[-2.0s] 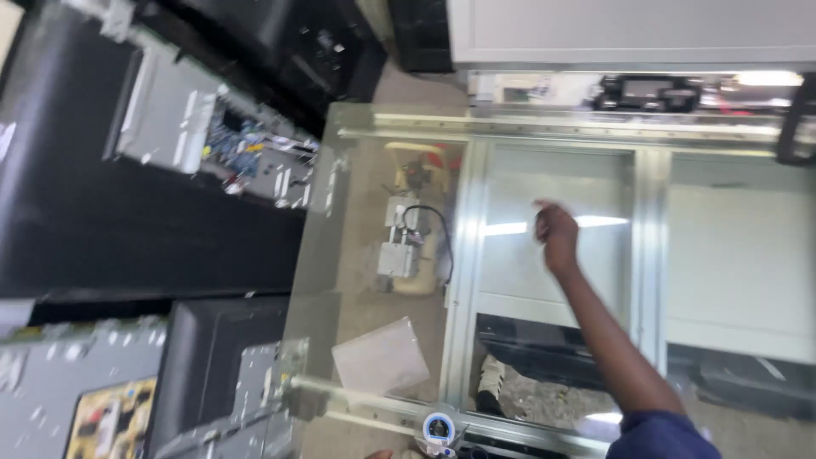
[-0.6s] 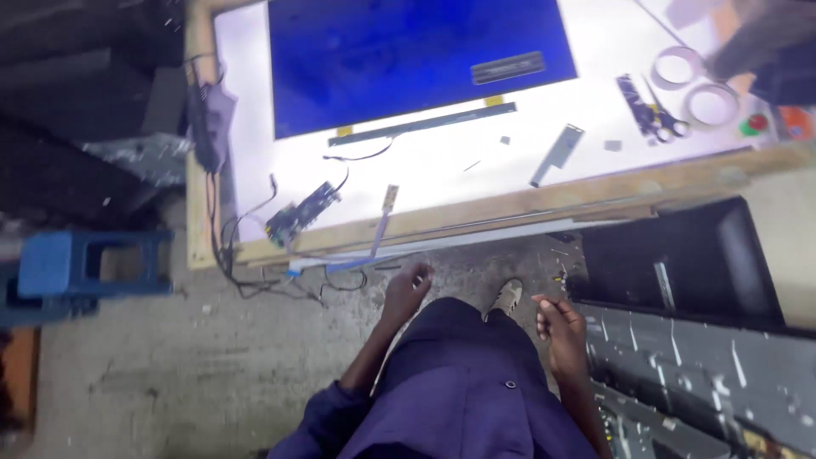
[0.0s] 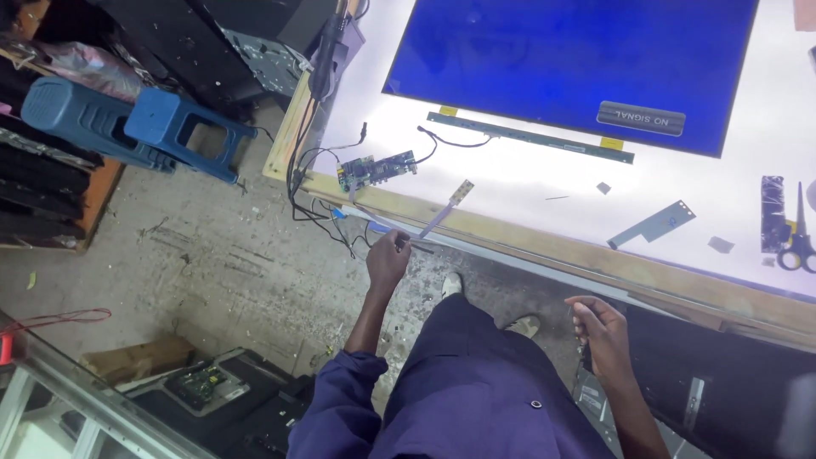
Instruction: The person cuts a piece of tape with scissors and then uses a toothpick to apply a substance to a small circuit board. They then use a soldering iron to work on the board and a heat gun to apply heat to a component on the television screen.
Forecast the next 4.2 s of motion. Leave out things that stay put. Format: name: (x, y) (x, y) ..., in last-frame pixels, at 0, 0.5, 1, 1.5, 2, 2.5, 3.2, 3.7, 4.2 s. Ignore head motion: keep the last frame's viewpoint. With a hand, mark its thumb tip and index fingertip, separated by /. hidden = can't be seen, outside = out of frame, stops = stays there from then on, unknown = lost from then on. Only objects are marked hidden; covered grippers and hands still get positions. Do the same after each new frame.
green controller board with attached cables: (377, 170) (377, 170) (364, 161) (364, 157) (356, 148) (334, 134) (276, 83) stops
black power cable with plugs: (331, 149) (331, 149) (321, 139) (329, 144) (329, 140) (291, 138) (277, 137) (285, 137) (284, 137)
small keypad board on ribbon cable: (462, 193) (430, 172) stops
left hand: (408, 243)/(407, 240) (334, 190)/(334, 188) (325, 153)/(321, 145) (333, 157)/(333, 156) (334, 158)/(333, 160) (299, 148)/(301, 151) (284, 142)/(285, 140) (293, 144)/(293, 142) (292, 139)/(292, 141)
right hand: (576, 305)/(566, 304) (434, 233)/(430, 231) (354, 171)/(347, 165) (360, 172)/(354, 167) (372, 176)/(356, 167) (366, 174)/(349, 166) (467, 115)/(477, 115) (474, 126)/(492, 132) (485, 129)/(499, 136)

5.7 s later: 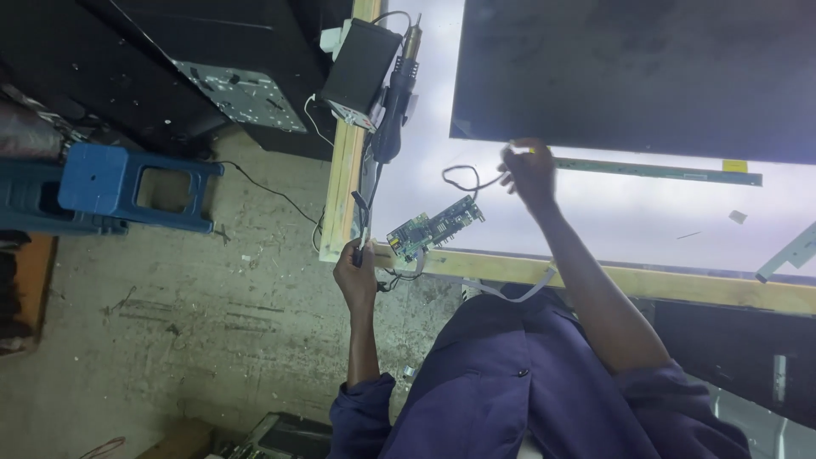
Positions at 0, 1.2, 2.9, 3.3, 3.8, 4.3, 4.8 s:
black power cable with plugs: (360, 247) (343, 315) (415, 281) hidden hidden hidden hidden
small notched green circuit board: (793, 251) (793, 251) outside outside outside stops
small grey square piece: (737, 215) (737, 215) (737, 215) (737, 215) (746, 219) outside outside
left hand: (365, 245)/(366, 240) (343, 312)/(348, 318) (411, 315)/(414, 311) (666, 288)/(654, 298) (786, 222)/(787, 212) (750, 225)/(755, 212) (720, 236)/(722, 235)
right hand: (504, 152)/(510, 146) (458, 242)/(444, 218) (776, 269)/(810, 245) outside outside outside outside

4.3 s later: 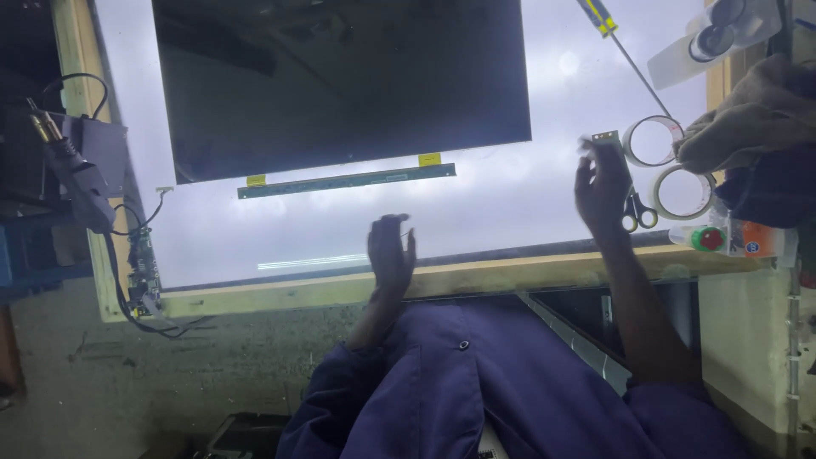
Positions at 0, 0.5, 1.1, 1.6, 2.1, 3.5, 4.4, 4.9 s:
beige and navy cloth bundle: (759, 140) (759, 140) outside (633, 236) (495, 230) (524, 216) (596, 196) (558, 223)
small grey square piece: (521, 153) (605, 88) stops
left hand: (413, 230)/(412, 217) (395, 244)/(396, 242) (516, 218)/(517, 222) (392, 208)/(394, 198) (357, 182)/(354, 172) (343, 174)/(345, 176) (347, 178)/(350, 176) (349, 180)/(353, 178)
right hand: (579, 160)/(576, 139) (698, 147)/(745, 126) outside (622, 295)/(610, 280) (403, 298)/(399, 254) (435, 253)/(430, 220) (523, 189)/(538, 158) (463, 277)/(453, 250)

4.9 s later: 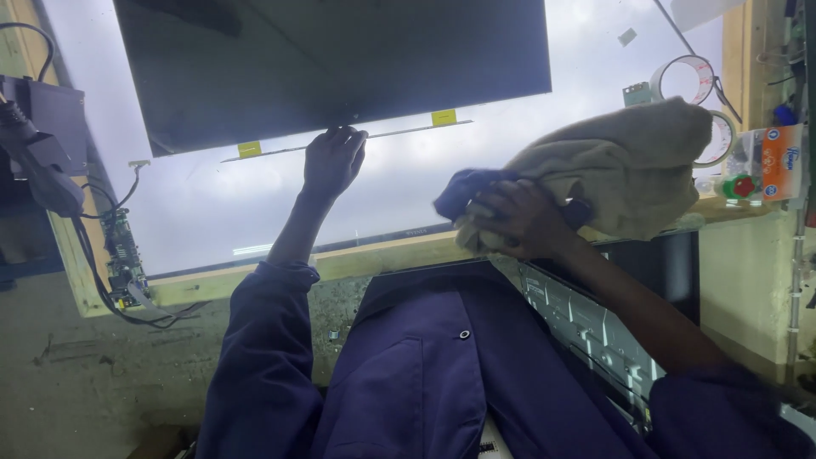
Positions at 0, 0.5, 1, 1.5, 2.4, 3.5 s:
beige and navy cloth bundle: (580, 179) (596, 164) hidden hidden (772, 71) (772, 71)
left hand: (358, 141)/(363, 138) (362, 147)/(368, 135) (326, 156)/(329, 137) (310, 261)/(293, 246) (492, 213)/(503, 205) (435, 226)/(438, 215)
right hand: (489, 239)/(478, 211) (528, 203)/(518, 181) unknown

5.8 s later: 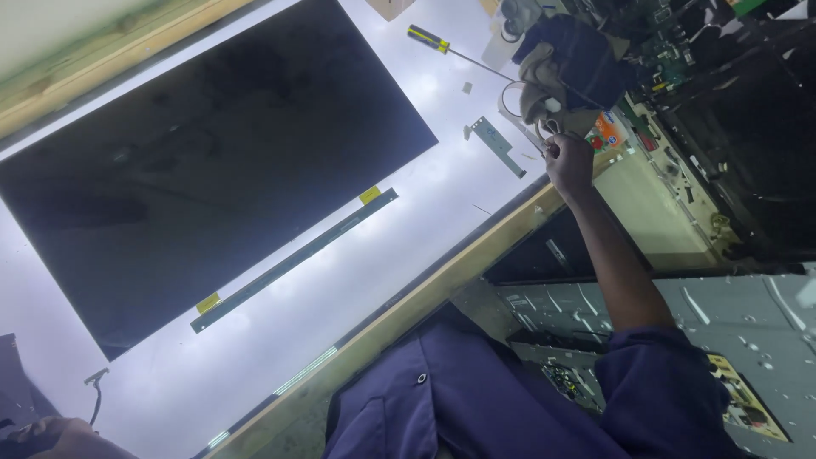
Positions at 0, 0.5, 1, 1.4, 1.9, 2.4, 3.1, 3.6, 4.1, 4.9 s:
black heat gun: hidden outside outside (126, 437) (265, 305) (283, 308) (294, 279) outside outside outside
shiny black flat strip: (544, 138) (523, 145) (410, 196) (407, 212) (415, 198) (421, 196) (436, 199) (412, 220) (383, 240) (386, 229)
right hand: (544, 150)/(545, 147) (522, 183)/(518, 176) (427, 214)/(421, 221) (421, 233)/(413, 229) (423, 207)/(415, 201) (420, 198)/(423, 195) (435, 210)/(427, 204) (407, 231)/(399, 233) (382, 250)/(375, 255) (385, 230)/(377, 239)

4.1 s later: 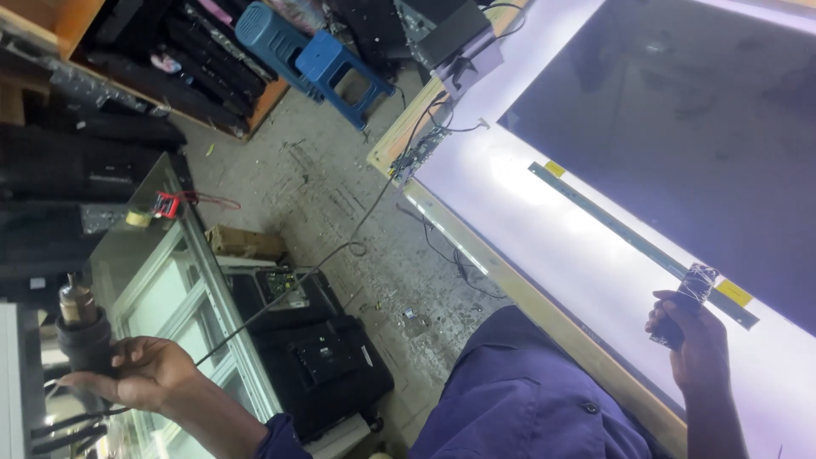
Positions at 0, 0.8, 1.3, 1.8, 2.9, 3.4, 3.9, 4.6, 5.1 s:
black heat gun: (87, 351) (107, 357) (508, 188) (677, 243) (687, 248) (685, 252) (683, 255) (691, 255) (699, 255)
shiny black flat strip: (682, 303) (697, 306) (735, 363) (751, 340) (737, 335) (737, 337) (741, 335) (732, 342) (733, 342)
left hand: (69, 382)/(89, 350) (116, 407)/(84, 381) (503, 203)/(493, 167) (710, 251)/(696, 254) (720, 257)/(712, 255) (717, 261)/(714, 252) (715, 264)/(714, 253) (723, 265)/(719, 256) (726, 266)/(731, 260)
right hand: (668, 305)/(658, 297) (696, 305)/(678, 298) (740, 364)/(733, 361) (751, 350)/(768, 339) (746, 329)/(743, 320) (744, 328)/(734, 322) (751, 317)/(737, 313) (746, 324)/(734, 325) (745, 323)/(734, 324)

